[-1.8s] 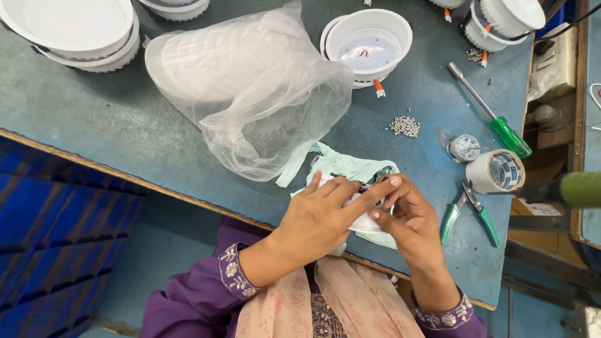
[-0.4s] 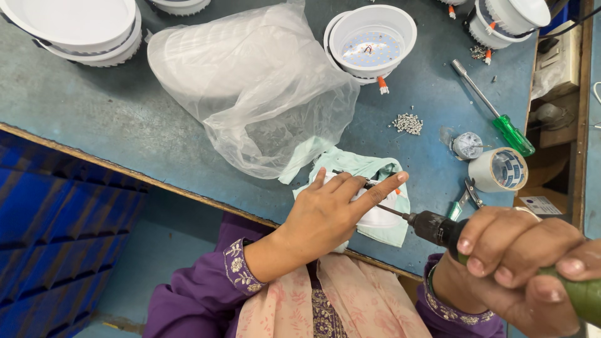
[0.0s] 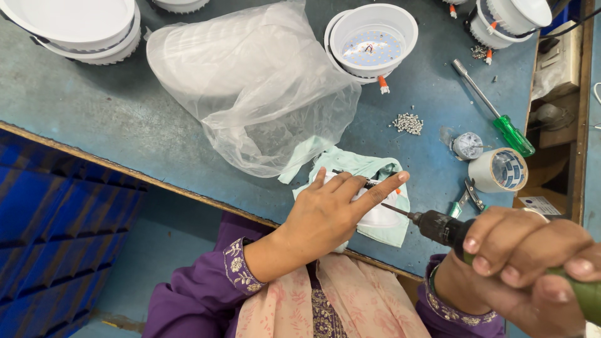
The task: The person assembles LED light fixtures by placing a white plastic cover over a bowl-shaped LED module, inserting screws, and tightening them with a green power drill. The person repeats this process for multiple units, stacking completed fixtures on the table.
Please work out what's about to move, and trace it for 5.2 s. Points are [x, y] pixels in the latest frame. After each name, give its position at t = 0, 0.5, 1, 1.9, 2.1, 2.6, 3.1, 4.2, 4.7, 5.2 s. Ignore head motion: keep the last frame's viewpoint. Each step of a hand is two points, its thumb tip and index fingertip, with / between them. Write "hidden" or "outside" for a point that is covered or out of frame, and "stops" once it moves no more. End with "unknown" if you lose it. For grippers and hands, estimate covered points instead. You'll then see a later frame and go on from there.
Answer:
white round LED fixture: [368, 207] [367, 203] [367, 200] [370, 174] [355, 172] [323, 212] [242, 140] [80, 9] [77, 6] [68, 10]
green power drill: [535, 268] [525, 259] [510, 260] [552, 225] [563, 230] [550, 207] stops
left hand: [357, 199]/[402, 170] [359, 196]/[404, 167] [363, 199]/[404, 171] [353, 169]/[399, 144] [332, 167]/[344, 124] [303, 219]/[311, 213] [219, 150]/[198, 113] [67, 1]/[42, 9] [114, 14]/outside [325, 34]/outside
right hand: [554, 288]/[576, 265] [540, 278]/[560, 253] [490, 256]/[514, 240] [546, 211]/[580, 192] [575, 221]/outside [430, 290]/[435, 283] [257, 321]/[240, 323] [244, 311]/[226, 310] unknown

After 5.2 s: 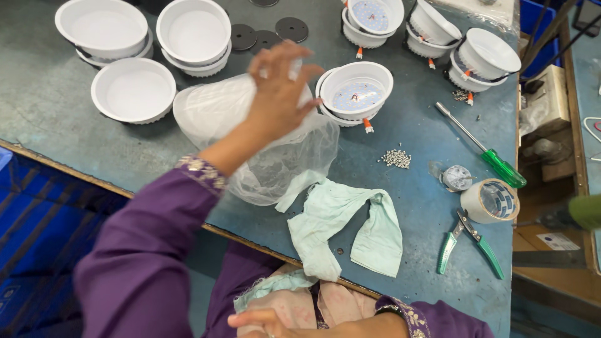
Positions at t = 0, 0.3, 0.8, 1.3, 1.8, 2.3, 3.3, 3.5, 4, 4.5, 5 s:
white round LED fixture: [357, 89] [358, 89] [365, 128] [347, 194] stops
white plastic cover disc: hidden hidden hidden hidden hidden hidden hidden hidden hidden [246, 178] [346, 240]
mint green cloth: [340, 208] [340, 208] [340, 208] [340, 208] [322, 242] [321, 246] [319, 232] [319, 234] [319, 241] [315, 244] [292, 244]
clear plastic bag of covers: [258, 131] [258, 131] [258, 131] [258, 131] [258, 131] [258, 131] [252, 122] [257, 119] [252, 119] [247, 126] [247, 126]
left hand: [323, 102]/[318, 74] [355, 131]/[358, 107] [343, 158]/[346, 157] [303, 210]/[322, 192] [322, 274]/[318, 230] [288, 310]/[319, 280] [270, 143]/[266, 137] [266, 131]/[258, 133] [277, 119]/[279, 107] [241, 190]/[238, 178] [293, 218]/[301, 210]
right hand: outside outside [346, 337]/[327, 303] [411, 246]/[383, 230] [324, 252]/[324, 243] [322, 255]/[321, 250] [324, 256]/[323, 250] [323, 256]/[323, 250] [319, 261]/[320, 255] [320, 262]/[322, 257] [375, 251]/[380, 228]

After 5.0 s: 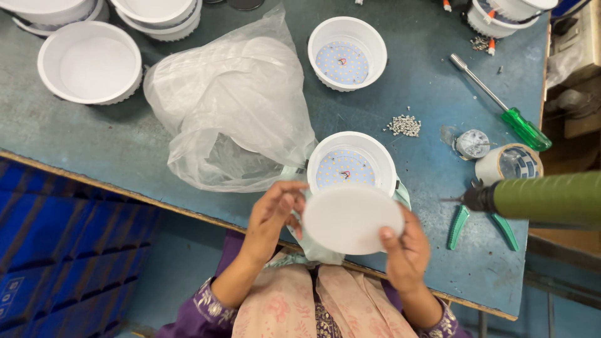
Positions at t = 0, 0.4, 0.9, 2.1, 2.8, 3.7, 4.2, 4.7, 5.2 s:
white round LED fixture: [351, 166] [354, 167] [340, 180] [340, 188] [340, 188] [340, 188] [340, 188] [342, 177] [345, 174]
white plastic cover disc: [353, 219] [380, 233] [393, 209] [344, 177] [350, 171] [351, 159] [343, 171] [343, 180] [345, 180]
left hand: [295, 199]/[303, 189] [322, 164]/[322, 146] [322, 152]/[319, 122] [302, 174]/[313, 143] [317, 191]/[316, 145] [322, 185]/[314, 148] [334, 215]/[315, 177] [328, 214]/[320, 188] [328, 220]/[324, 191]
right hand: [385, 229]/[390, 203] [416, 232]/[411, 207] [427, 213]/[412, 200] [399, 202]/[368, 162] [410, 178]/[381, 144] [393, 180]/[380, 133] [370, 207]/[371, 154] [370, 210]/[367, 163] [371, 202]/[369, 168]

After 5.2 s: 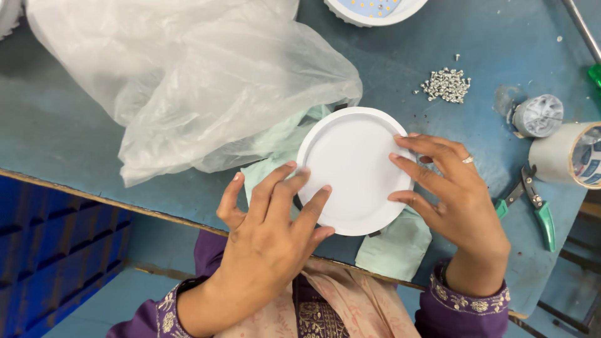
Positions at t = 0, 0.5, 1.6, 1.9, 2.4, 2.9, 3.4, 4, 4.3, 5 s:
white round LED fixture: [357, 171] [353, 174] [348, 171] [348, 189] [355, 169] [334, 124] [336, 171] [341, 230] [345, 231] [363, 242]
white plastic cover disc: [355, 173] [350, 173] [347, 169] [346, 183] [354, 168] [334, 118] [335, 165] hidden hidden hidden
mint green cloth: [390, 242] [390, 242] [390, 242] [390, 242] [390, 242] [379, 214] [387, 225] [263, 189] stops
left hand: [329, 229]/[326, 192] [320, 244]/[321, 196] [317, 168]/[302, 127] [307, 181]/[305, 132] [343, 158]/[351, 114] [294, 104]/[288, 61] [309, 138]/[280, 77] [308, 196]/[336, 193] [335, 211]/[357, 183] [360, 212]/[381, 200]
right hand: [387, 201]/[391, 155] [379, 197]/[383, 155] [401, 142]/[411, 120] [410, 151]/[406, 136] [401, 169]/[422, 160] [264, 242]/[266, 196] [300, 262]/[300, 226] [345, 252]/[377, 213] [333, 255]/[364, 203] [399, 223]/[400, 208]

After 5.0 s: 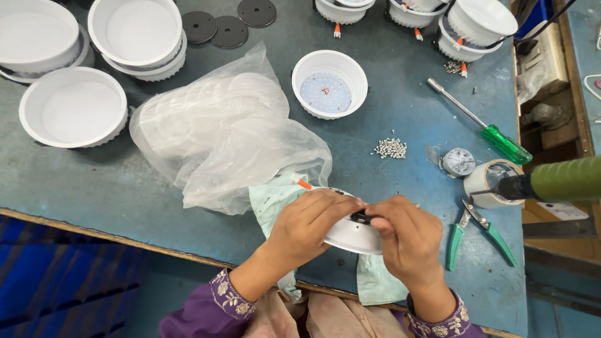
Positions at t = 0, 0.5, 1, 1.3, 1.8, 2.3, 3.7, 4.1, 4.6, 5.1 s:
small silver screw: hidden hidden hidden hidden hidden hidden hidden [402, 159] [395, 162] [387, 182]
left hand: [348, 221]/[357, 201] [340, 220]/[349, 199] [349, 221]/[351, 199] [342, 220]/[349, 193] [338, 216]/[371, 199] [322, 228]/[353, 191] [335, 220]/[354, 182] [334, 222]/[354, 183] [337, 218]/[356, 183] [337, 219]/[358, 187]
right hand: [372, 214]/[373, 211] [361, 212]/[366, 211] [363, 210]/[368, 211] [359, 215]/[368, 205] [373, 202]/[389, 181] [377, 203]/[384, 197] [404, 160]/[405, 153] [405, 163]/[405, 158] [403, 169]/[398, 161] [392, 188]/[391, 183]

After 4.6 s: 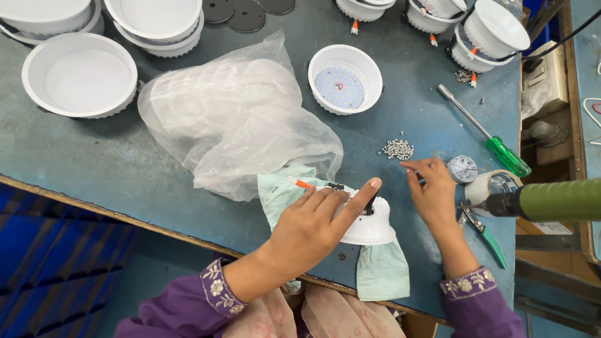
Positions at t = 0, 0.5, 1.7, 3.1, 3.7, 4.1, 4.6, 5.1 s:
small silver screw: [401, 163] [390, 182] [395, 213] [387, 221] [385, 223] [386, 222] [387, 220] hidden
right hand: [408, 171]/[404, 163] [394, 189]/[394, 184] [407, 217]/[407, 209] [397, 220]/[401, 217] [393, 223]/[396, 219] [394, 222]/[397, 217] [392, 220]/[393, 217] [382, 225]/[381, 217]

